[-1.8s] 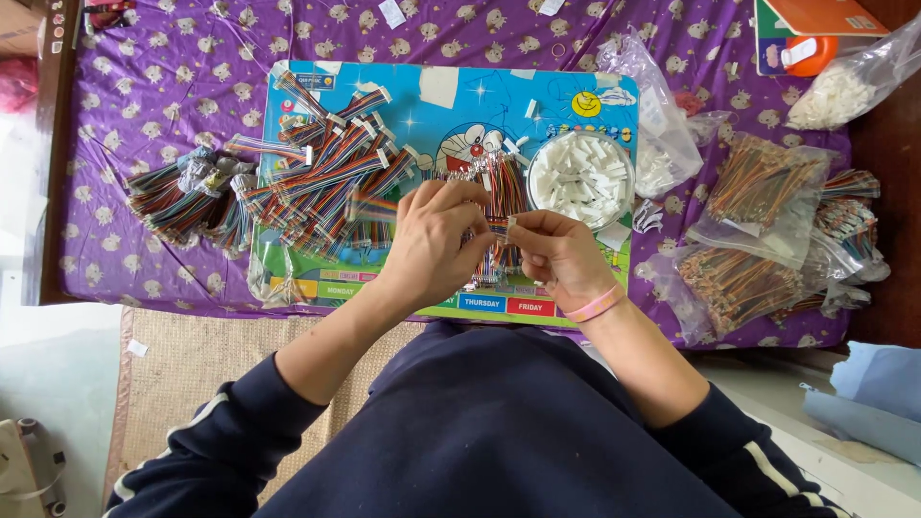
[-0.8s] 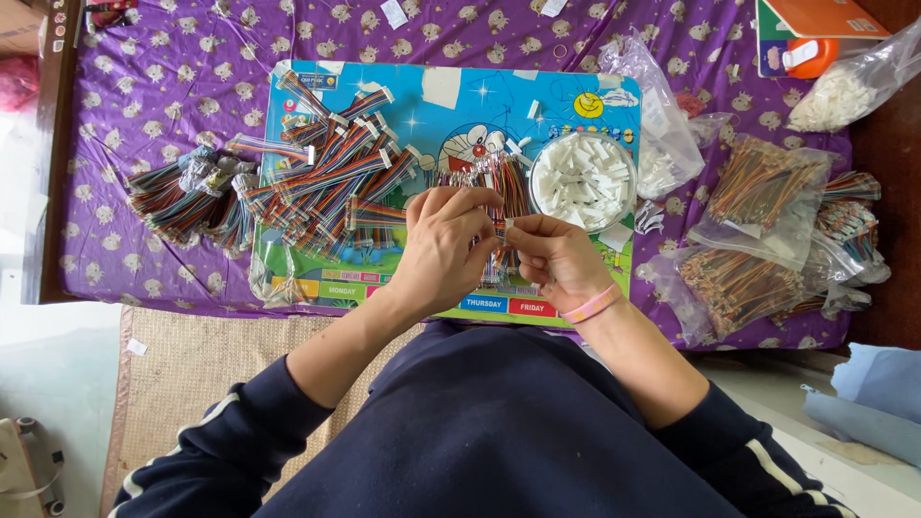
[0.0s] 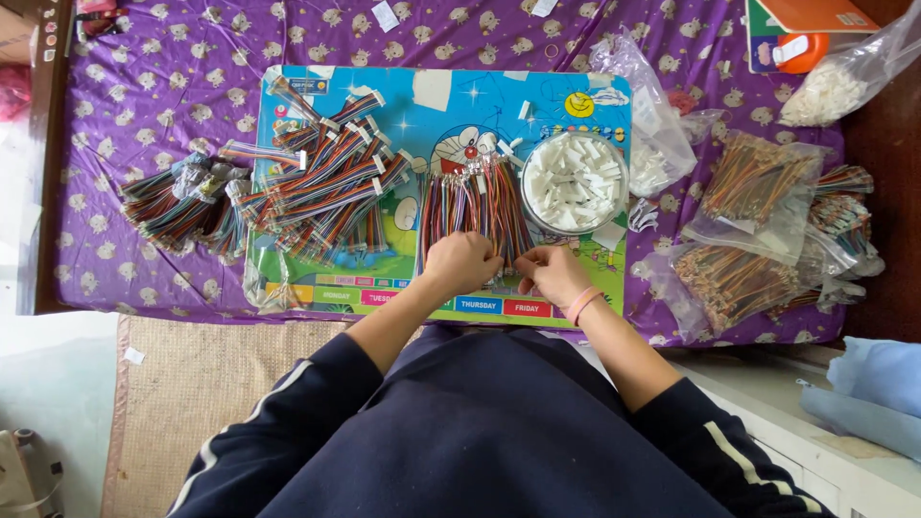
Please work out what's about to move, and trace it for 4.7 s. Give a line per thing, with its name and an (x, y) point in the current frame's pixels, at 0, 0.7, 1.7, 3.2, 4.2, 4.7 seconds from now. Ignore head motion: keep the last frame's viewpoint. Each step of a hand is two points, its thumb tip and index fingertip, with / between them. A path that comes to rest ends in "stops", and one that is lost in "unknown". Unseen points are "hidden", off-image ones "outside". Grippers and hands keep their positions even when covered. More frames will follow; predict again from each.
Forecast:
rainbow ribbon cable: (504, 223) (498, 221) (456, 177) (478, 277) (459, 274) (458, 274)
left hand: (505, 261)/(486, 271) (446, 188)/(477, 212) (491, 209)/(503, 215) (510, 242)/(506, 251) (515, 229)/(518, 233) (512, 231)/(515, 233)
right hand: (515, 261)/(515, 268) (510, 257)/(519, 273) (489, 255)/(500, 266) (522, 194)/(519, 205) (512, 188)/(502, 209) (507, 198)/(496, 208)

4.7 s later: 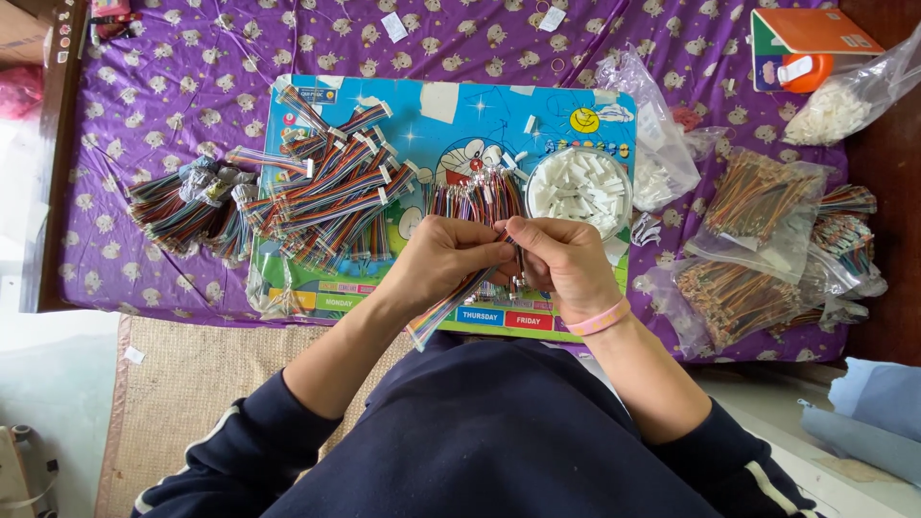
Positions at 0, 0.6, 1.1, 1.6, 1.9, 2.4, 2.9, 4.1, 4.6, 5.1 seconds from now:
rainbow ribbon cable: (460, 291) (458, 281) (460, 281) (456, 270) (453, 262) (449, 251) (447, 256) (441, 243) (445, 244) (450, 249)
small white connector housing: hidden hidden (523, 247) (513, 229) (514, 226) (520, 223) (521, 229) (510, 234) (516, 236) (521, 239)
left hand: (515, 250)/(518, 252) (507, 245)/(510, 246) (508, 249)/(511, 252) (505, 242)/(508, 244) (508, 238)/(513, 242) (506, 245)/(509, 248) (504, 251)/(505, 254) (503, 246)/(500, 259) (499, 240)/(506, 252) (511, 243)/(516, 263)
right hand: (512, 217)/(500, 226) (519, 210)/(531, 267) (527, 239)/(509, 209) (518, 230)/(509, 211) (511, 233)/(501, 224) (528, 226)/(516, 217) (529, 235)/(515, 225) (511, 242)/(510, 236) (513, 245)/(517, 240) (519, 250)/(520, 245)

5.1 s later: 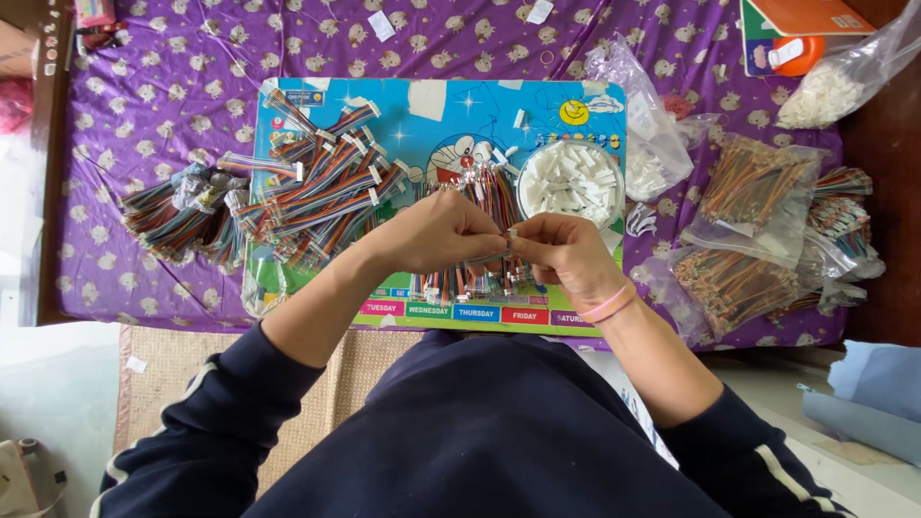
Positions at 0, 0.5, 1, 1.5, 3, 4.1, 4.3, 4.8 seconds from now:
rainbow ribbon cable: (437, 248) (427, 246) (422, 240) (427, 246) (328, 200) stops
rainbow ribbon cable: hidden hidden hidden hidden (498, 210) (475, 176) (454, 187) (479, 279)
small white connector housing: (512, 235) (512, 230) (508, 219) (503, 222) (384, 179) stops
left hand: (499, 239)/(506, 259) (500, 234)/(499, 257) (494, 223)/(484, 246) (490, 231)/(483, 246) (507, 251)/(515, 263) (495, 196)/(509, 203) (434, 136)/(448, 134) (515, 235)/(514, 247)
right hand: (510, 245)/(510, 240) (507, 240)/(508, 235) (507, 231)/(508, 225) (499, 231)/(498, 224) (515, 256)/(507, 258) (503, 251)/(505, 255) (498, 262)/(498, 264) (518, 201)/(509, 212)

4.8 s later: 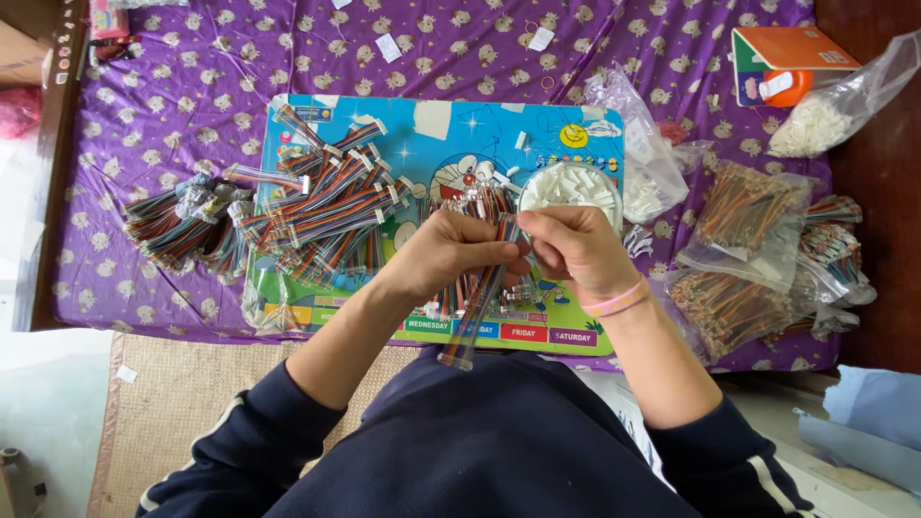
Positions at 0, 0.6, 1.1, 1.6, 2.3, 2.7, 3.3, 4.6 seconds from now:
rainbow ribbon cable: (482, 294) (457, 298) (443, 293) (434, 298) (432, 289) stops
small white connector housing: hidden hidden (514, 241) (522, 257) (505, 263) (501, 263) (500, 270) (499, 276)
left hand: (518, 252)/(518, 263) (515, 245)/(518, 255) (493, 258)/(498, 265) (493, 286)/(497, 290) (489, 285)/(493, 291) (490, 286)/(491, 292) (487, 289)/(489, 293) (491, 280)/(496, 298)
right hand: (522, 219)/(512, 229) (510, 209)/(503, 225) (519, 241)/(506, 228) (509, 267)/(501, 253) (515, 265)/(500, 251) (511, 268)/(497, 254) (507, 272)/(498, 264) (496, 282)/(497, 275)

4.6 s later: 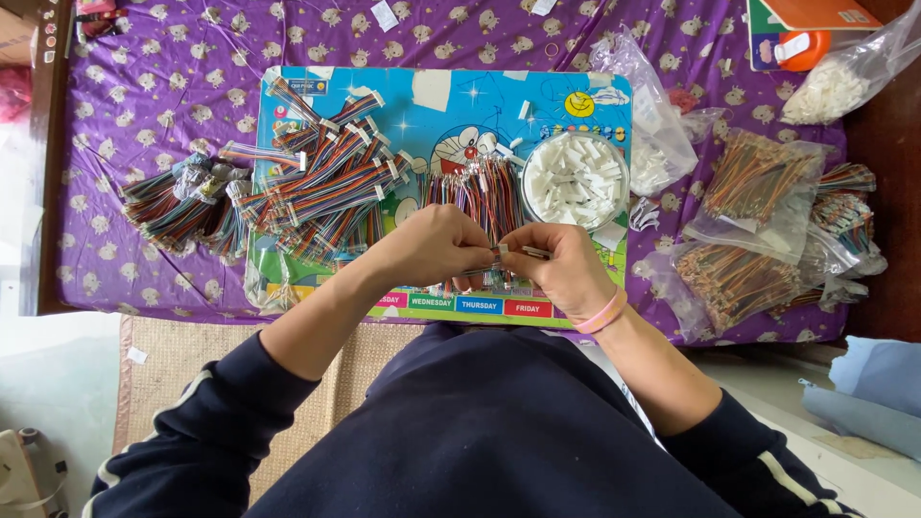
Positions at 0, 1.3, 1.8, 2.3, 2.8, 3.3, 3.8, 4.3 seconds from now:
rainbow ribbon cable: (430, 265) (338, 207) stops
rainbow ribbon cable: hidden (511, 220) (507, 209) (484, 158) (472, 168) (483, 266) (472, 279) (462, 263)
small white connector housing: (502, 250) (391, 189) stops
left hand: (494, 255)/(500, 273) (417, 186)/(411, 162) (496, 230)/(500, 240) (504, 227)/(515, 234) (497, 194)/(508, 205) (521, 210)/(527, 219) (523, 228)/(516, 240) (521, 213)/(523, 217)
right hand: (499, 257)/(500, 250) (512, 257)/(534, 260) (515, 240)/(509, 242) (504, 242)/(504, 239) (504, 244)/(509, 246) (526, 193)/(532, 220) (510, 195)/(504, 197) (522, 187)/(514, 189)

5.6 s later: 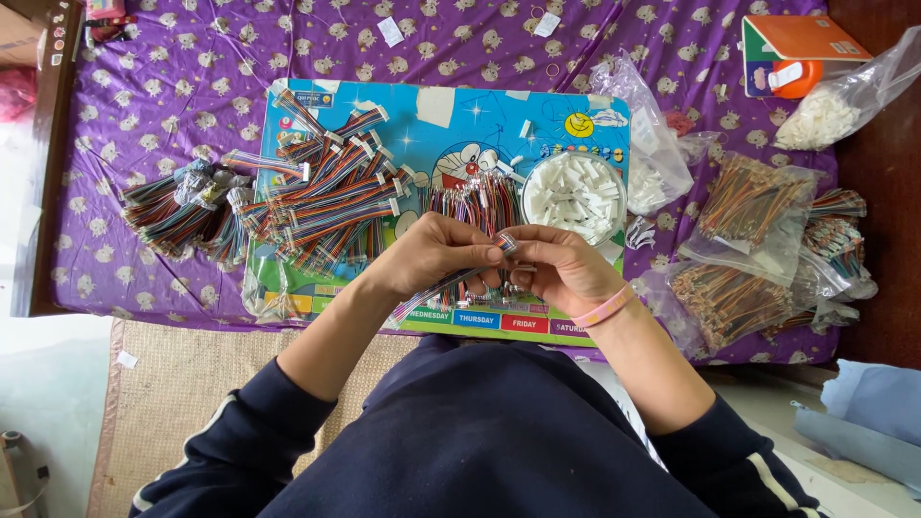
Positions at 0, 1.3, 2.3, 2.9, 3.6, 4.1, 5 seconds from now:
rainbow ribbon cable: (449, 281) (439, 283) (437, 283) (434, 287) (433, 287) (436, 290) (429, 277)
left hand: (503, 259)/(504, 266) (499, 280)/(501, 286) (495, 279)/(497, 287) (491, 284)/(495, 291) (489, 284)/(492, 292) (492, 290)/(493, 296) (489, 271)/(494, 287)
right hand: (514, 250)/(502, 237) (525, 264)/(512, 247) (524, 265)/(510, 252) (522, 272)/(508, 257) (517, 275)/(506, 262) (513, 279)/(506, 265) (496, 271)/(496, 264)

